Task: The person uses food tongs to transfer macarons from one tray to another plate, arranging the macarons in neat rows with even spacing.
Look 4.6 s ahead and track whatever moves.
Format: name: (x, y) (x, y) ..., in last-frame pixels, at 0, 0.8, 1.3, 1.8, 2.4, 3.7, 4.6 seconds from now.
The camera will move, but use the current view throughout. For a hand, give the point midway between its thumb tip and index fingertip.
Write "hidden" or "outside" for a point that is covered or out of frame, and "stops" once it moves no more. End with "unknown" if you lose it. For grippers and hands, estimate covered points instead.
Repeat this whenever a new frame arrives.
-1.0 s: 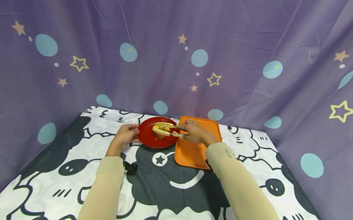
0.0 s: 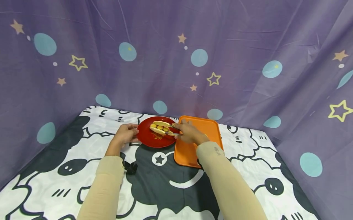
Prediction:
yellow-tipped food tongs: (168, 129) (168, 129) (168, 127) (172, 124) (183, 126) (211, 138) (214, 144)
right hand: (169, 131) (169, 131) (169, 130) (175, 127) (187, 129) (213, 141) (217, 148)

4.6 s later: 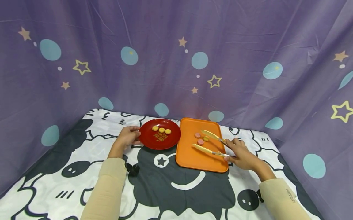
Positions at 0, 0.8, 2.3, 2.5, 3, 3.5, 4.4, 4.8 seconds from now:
yellow-tipped food tongs: (215, 145) (216, 147) (214, 142) (213, 141) (205, 137) (197, 136) (190, 134) (185, 135)
pink macaron: (201, 142) (201, 142) (198, 136) (195, 134) (187, 131) (180, 130) (172, 131) (168, 131)
right hand: (219, 150) (221, 151) (219, 146) (217, 144) (209, 141) (201, 139) (192, 138) (188, 137)

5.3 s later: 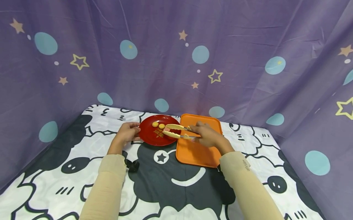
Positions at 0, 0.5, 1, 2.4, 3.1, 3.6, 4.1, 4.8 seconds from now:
yellow-tipped food tongs: (183, 131) (182, 132) (182, 132) (197, 130) (208, 133) (217, 136) (220, 137) (222, 139)
right hand: (185, 134) (183, 136) (183, 136) (201, 132) (213, 137) (222, 140) (226, 142) (226, 144)

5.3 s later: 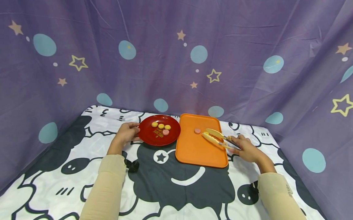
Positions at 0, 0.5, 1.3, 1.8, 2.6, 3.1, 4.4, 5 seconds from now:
yellow-tipped food tongs: (221, 139) (221, 139) (220, 134) (215, 130) (206, 128) (199, 129) (180, 129) (177, 131)
yellow macaron: (206, 134) (206, 133) (204, 128) (200, 125) (190, 123) (182, 125) (162, 126) (161, 128)
right hand: (225, 143) (225, 143) (224, 138) (220, 134) (210, 131) (203, 131) (184, 131) (179, 133)

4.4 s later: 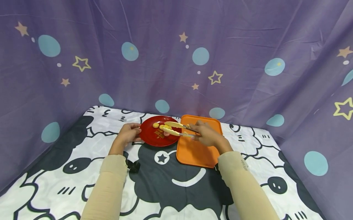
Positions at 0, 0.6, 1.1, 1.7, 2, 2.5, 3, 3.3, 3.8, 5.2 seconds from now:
yellow-tipped food tongs: (181, 130) (178, 132) (176, 132) (176, 133) (175, 133) (175, 133) (178, 131) (184, 130) (200, 132) (214, 138)
right hand: (185, 132) (180, 134) (178, 135) (177, 137) (177, 137) (176, 136) (179, 134) (186, 133) (202, 136) (217, 141)

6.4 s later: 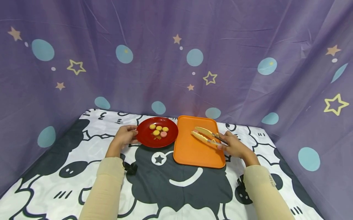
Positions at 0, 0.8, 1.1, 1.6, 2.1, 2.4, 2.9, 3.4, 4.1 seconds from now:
yellow-tipped food tongs: (210, 137) (208, 129) (205, 127) (197, 125) (185, 126) (179, 127) (171, 129) (167, 131) (164, 134)
pink macaron: (195, 131) (193, 124) (190, 122) (181, 120) (169, 122) (163, 123) (155, 126) (152, 128) (149, 131)
right hand: (213, 140) (211, 134) (208, 131) (199, 128) (188, 128) (181, 129) (173, 132) (169, 134) (165, 135)

